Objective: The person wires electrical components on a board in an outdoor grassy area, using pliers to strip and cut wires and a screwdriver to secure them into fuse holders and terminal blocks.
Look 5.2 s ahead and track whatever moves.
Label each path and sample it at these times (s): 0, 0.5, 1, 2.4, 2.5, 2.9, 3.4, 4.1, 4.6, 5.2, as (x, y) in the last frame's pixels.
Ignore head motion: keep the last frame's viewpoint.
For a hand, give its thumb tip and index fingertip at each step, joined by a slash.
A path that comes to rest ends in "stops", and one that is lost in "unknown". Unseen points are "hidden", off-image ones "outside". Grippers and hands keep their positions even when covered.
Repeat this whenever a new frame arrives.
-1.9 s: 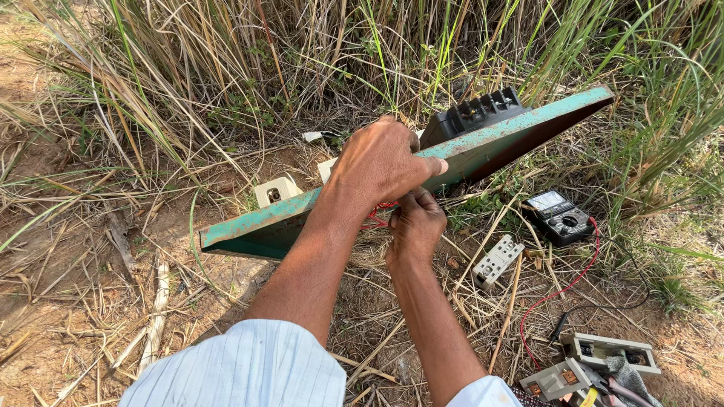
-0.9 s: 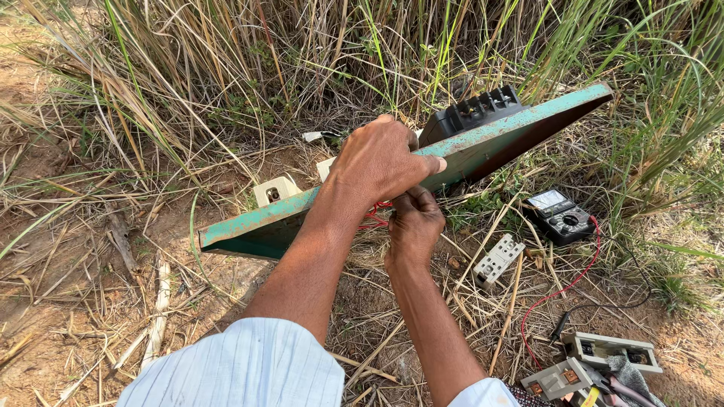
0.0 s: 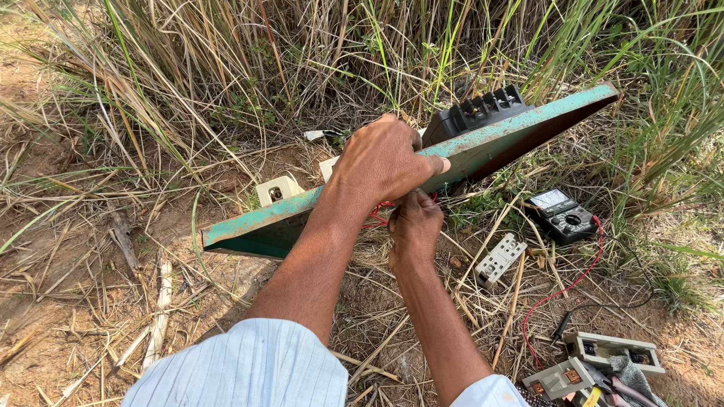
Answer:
green metal board with fuse holders and wiring: (412, 174) (412, 173) (411, 174) (412, 173) (412, 178) (410, 171) (413, 177) (396, 169) (404, 171) (406, 171)
left hand: (438, 170)/(412, 157) (437, 170)/(411, 162) (435, 172)/(414, 158) (437, 173)/(414, 158) (441, 171)/(416, 154) (437, 170)/(412, 159) (438, 171)/(414, 153) (398, 164)/(394, 149) (410, 169)/(403, 154) (410, 169)/(404, 155)
right hand: (410, 180)/(397, 195) (406, 184)/(395, 195) (412, 184)/(395, 200) (403, 183)/(393, 196) (401, 182)/(393, 197) (416, 189)/(401, 190) (417, 186)/(408, 195) (410, 234)/(401, 231) (415, 204)/(402, 198) (414, 204)/(406, 198)

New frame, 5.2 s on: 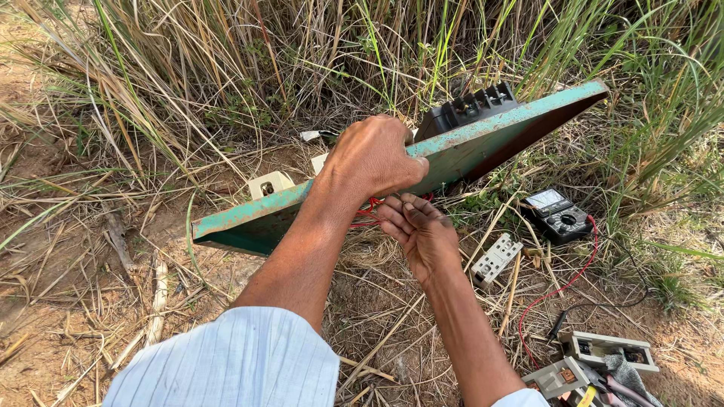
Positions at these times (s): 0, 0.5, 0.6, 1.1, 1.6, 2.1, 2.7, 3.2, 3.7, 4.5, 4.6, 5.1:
right hand: (410, 203)/(402, 198) (406, 187)/(403, 183) (405, 187)/(404, 183) (401, 187)/(402, 182) (412, 182)/(406, 181) (409, 183)/(404, 183) (412, 182)/(402, 186) (410, 186)/(399, 186) (402, 187)/(393, 188) (411, 189)/(407, 185) stops

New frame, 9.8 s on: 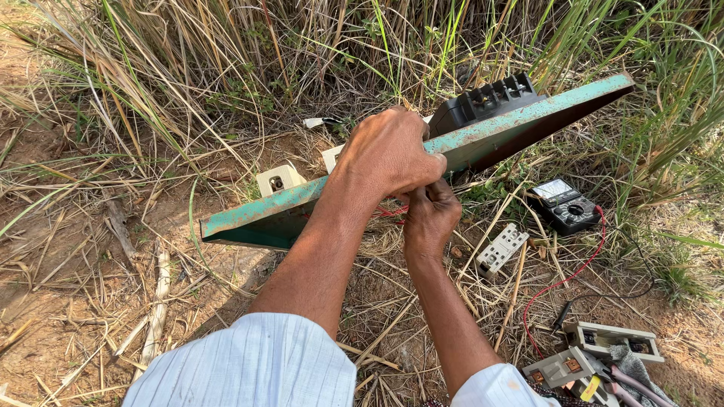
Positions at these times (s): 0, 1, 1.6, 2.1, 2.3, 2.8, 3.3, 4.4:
right hand: (415, 177)/(411, 174) (417, 174)/(404, 183) (417, 173)/(400, 187) (411, 180)/(400, 190) (403, 175)/(399, 184) (412, 178)/(399, 187) (411, 175)/(402, 183) (419, 165)/(403, 172)

